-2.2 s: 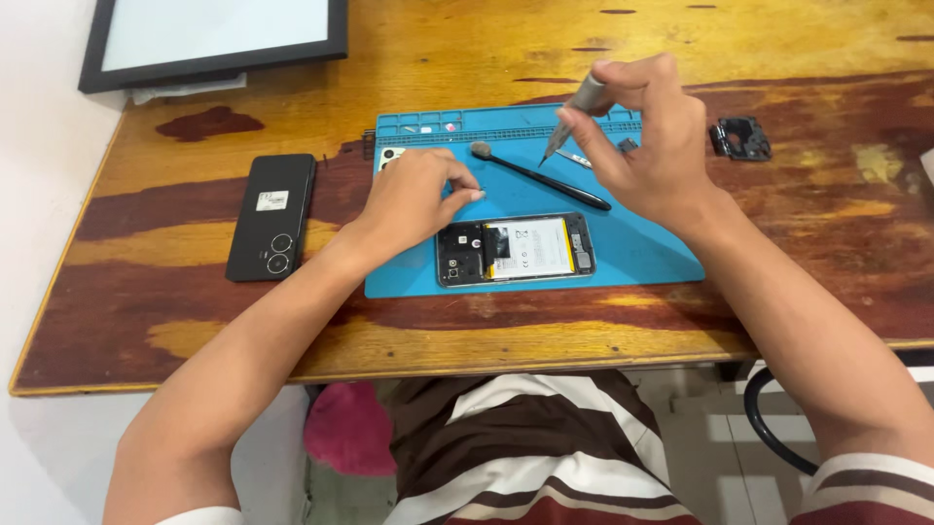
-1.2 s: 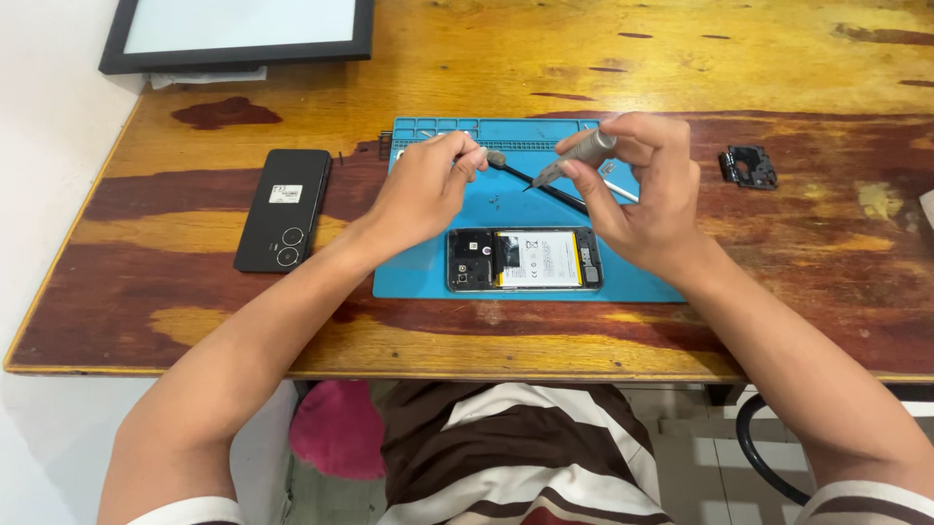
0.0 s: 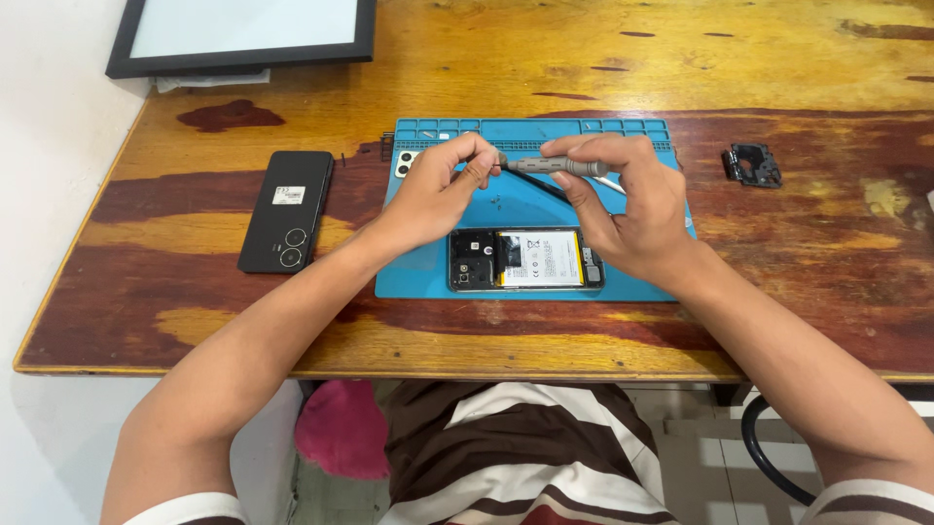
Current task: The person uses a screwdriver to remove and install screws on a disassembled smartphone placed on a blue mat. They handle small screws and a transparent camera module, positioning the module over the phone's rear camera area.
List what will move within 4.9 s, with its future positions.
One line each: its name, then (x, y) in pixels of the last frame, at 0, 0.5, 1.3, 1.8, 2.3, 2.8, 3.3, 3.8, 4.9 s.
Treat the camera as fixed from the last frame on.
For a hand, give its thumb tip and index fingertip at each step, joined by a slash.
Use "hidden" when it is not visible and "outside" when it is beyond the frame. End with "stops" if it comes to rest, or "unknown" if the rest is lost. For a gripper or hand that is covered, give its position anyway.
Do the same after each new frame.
gray precision screwdriver: (558, 166) (560, 164) (568, 159) (591, 159) (598, 185) (602, 188) (619, 197) (613, 209) (613, 199)
left hand: (494, 157)/(498, 176) (494, 156)/(497, 175) (500, 163)/(498, 178) (533, 262)/(535, 212) (570, 319)/(585, 227) (576, 322)/(587, 222) (580, 318)/(592, 225) (576, 317)/(590, 223) (570, 305)/(580, 203)
right hand: (556, 172)/(580, 154) (559, 169)/(585, 149) (568, 161)/(593, 135) (580, 161)/(591, 126) (598, 189)/(586, 157) (606, 192)/(591, 168) (614, 213)/(614, 185) (618, 226)/(599, 212) (599, 220)/(586, 186)

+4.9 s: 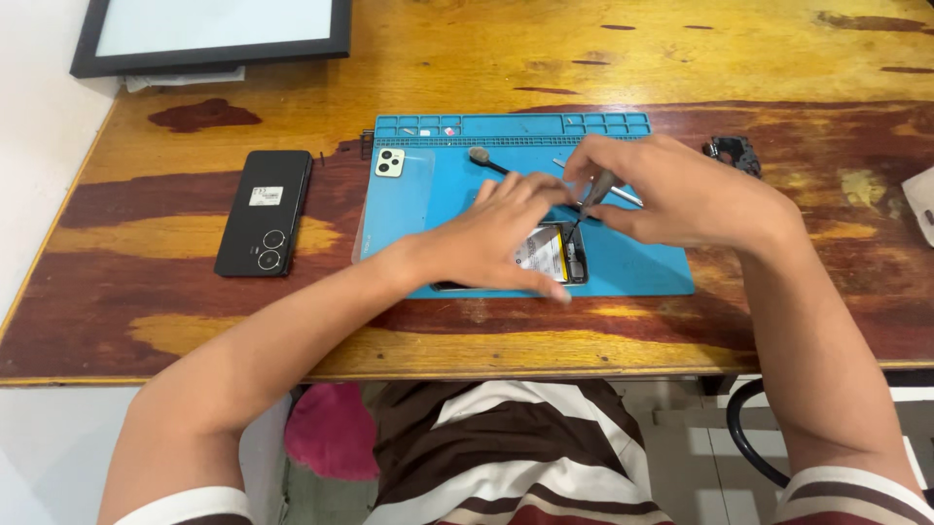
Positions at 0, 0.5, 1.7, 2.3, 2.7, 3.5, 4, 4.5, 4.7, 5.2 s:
gray precision screwdriver: (595, 194) (598, 186) (612, 190) (602, 200) (607, 192) (603, 191) (599, 186) (590, 159) (580, 146) (573, 150)
left hand: (557, 300)/(564, 199) (474, 182)/(478, 166) (482, 183)/(477, 185) (481, 199)/(474, 189) (486, 192)/(475, 185) (488, 194)/(479, 189) (487, 155)/(481, 169) (500, 156)/(497, 166) (492, 134)/(495, 154) (494, 137)/(495, 158)
right hand: (583, 215)/(569, 181) (575, 212)/(592, 171) (590, 209)/(610, 186) (589, 217)/(612, 200) (592, 211)/(617, 195) (594, 207)/(602, 183) (593, 200)/(593, 180) (579, 167)/(585, 150) (572, 157)/(574, 137) (566, 164)/(566, 140)

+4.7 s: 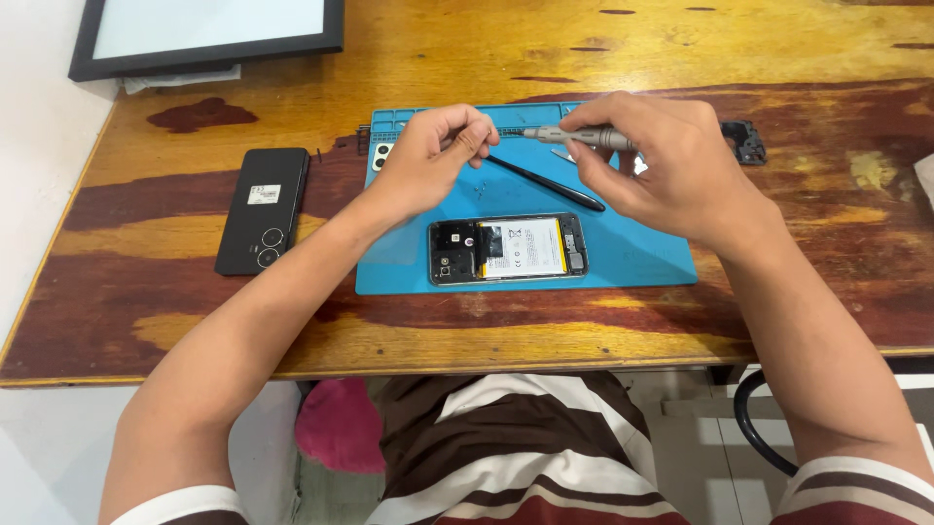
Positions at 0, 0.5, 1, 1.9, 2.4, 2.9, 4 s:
gray precision screwdriver: (578, 136) (571, 140) (572, 141) (622, 216) (621, 220) (620, 227) (610, 247)
left hand: (490, 126)/(494, 146) (492, 129)/(493, 150) (499, 133)/(496, 146) (573, 330)/(576, 266) (576, 329)/(576, 269) (570, 300)/(577, 269) (572, 290)/(582, 258)
right hand: (570, 147)/(571, 126) (565, 154)/(564, 130) (565, 154)/(563, 132) (613, 234)/(610, 216) (608, 239)/(603, 220) (611, 248)/(600, 230) (611, 270)/(605, 241)

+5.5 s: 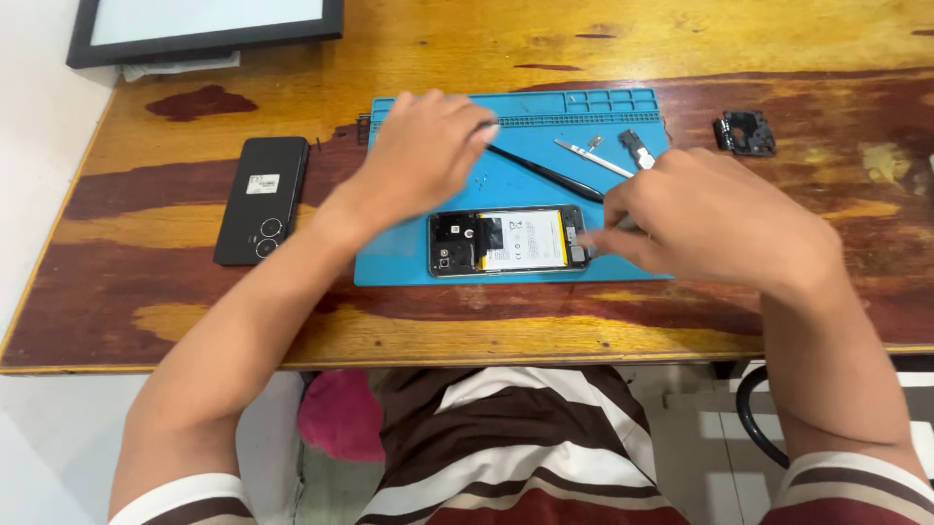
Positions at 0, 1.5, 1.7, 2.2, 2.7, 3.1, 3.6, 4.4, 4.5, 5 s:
gray precision screwdriver: (623, 225) (621, 225) (622, 228) (621, 227) (633, 222) (624, 218) (618, 226) (621, 225) (619, 228) (595, 164)
left hand: (487, 141)/(490, 128) (480, 170)/(474, 175) (482, 179)/(472, 179) (485, 176)/(473, 170) (491, 146)/(477, 148) (508, 161)/(491, 160) (518, 175)/(501, 173) (523, 172)/(510, 178) (525, 174)/(514, 187) (524, 162)/(517, 192)
right hand: (610, 244)/(624, 233) (605, 247)/(627, 241) (602, 246)/(616, 232) (611, 251)/(604, 223) (604, 246)/(636, 218) (600, 240)/(619, 217) (610, 252)/(618, 208) (609, 252)/(611, 224) (608, 253)/(610, 227) (579, 179)/(596, 151)

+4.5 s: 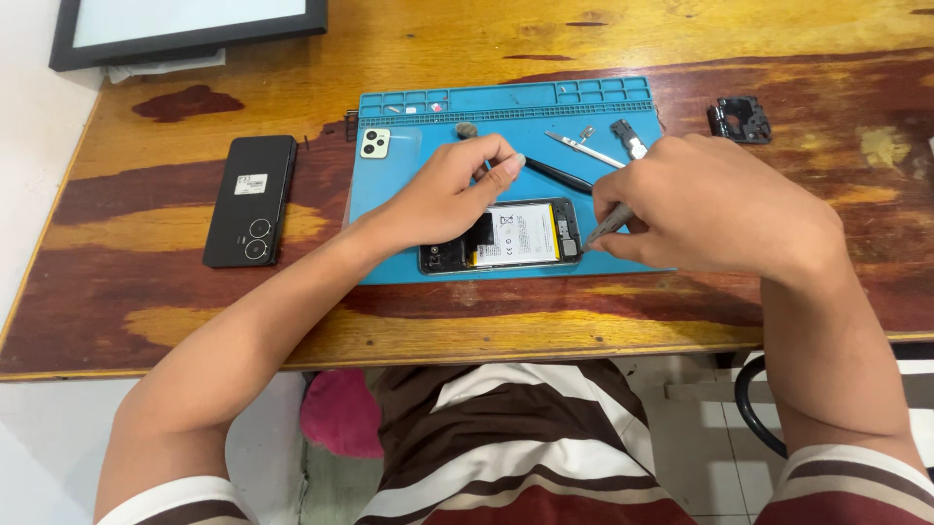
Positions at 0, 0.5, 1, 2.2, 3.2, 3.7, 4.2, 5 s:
gray precision screwdriver: (613, 220) (586, 156) (589, 150) (622, 189) (622, 196) (614, 208) stops
left hand: (518, 168)/(508, 181) (517, 156)/(510, 186) (516, 149)/(513, 184) (570, 286)/(576, 235) (581, 270)/(581, 240) (581, 272)/(585, 235) (478, 157)/(489, 152) (481, 169)/(476, 162)
right hand: (602, 246)/(604, 220) (570, 172)/(587, 142) (571, 168)/(590, 139) (610, 216)/(623, 189) (603, 213)/(632, 196) (606, 226)/(611, 197) (599, 219)/(619, 203) (610, 227)/(604, 208)

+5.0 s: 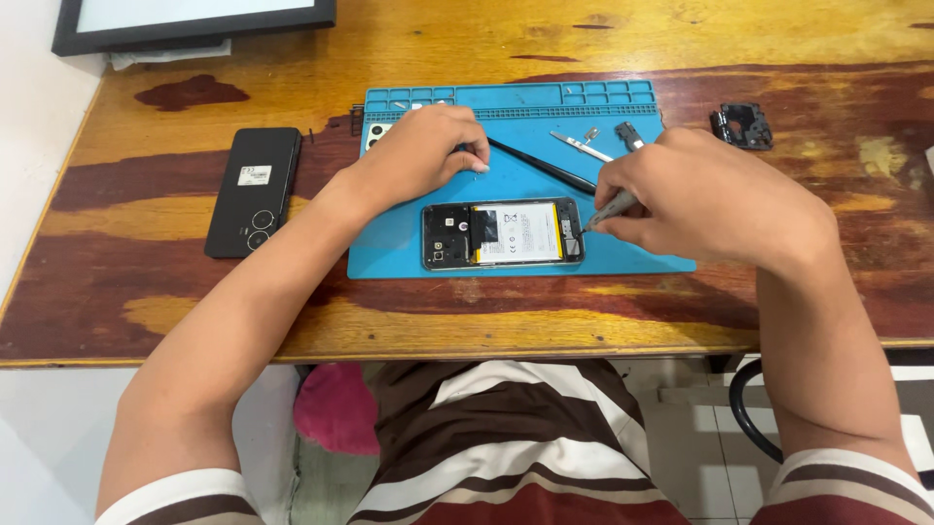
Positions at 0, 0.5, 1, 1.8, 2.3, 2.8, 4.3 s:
gray precision screwdriver: (617, 204) (624, 189) (586, 158) (592, 147) (590, 149) (586, 150) (607, 187)
left hand: (484, 167)/(479, 160) (491, 140)/(477, 135) (511, 137)/(505, 159) (510, 130)/(512, 154) (516, 134)/(518, 159) (514, 136)/(516, 161) (559, 269)/(562, 211)
right hand: (612, 228)/(607, 210) (607, 214)/(616, 188) (570, 174)/(579, 144) (579, 159)/(587, 127) (578, 162)/(585, 132) (576, 163)/(581, 132) (605, 208)/(600, 185)

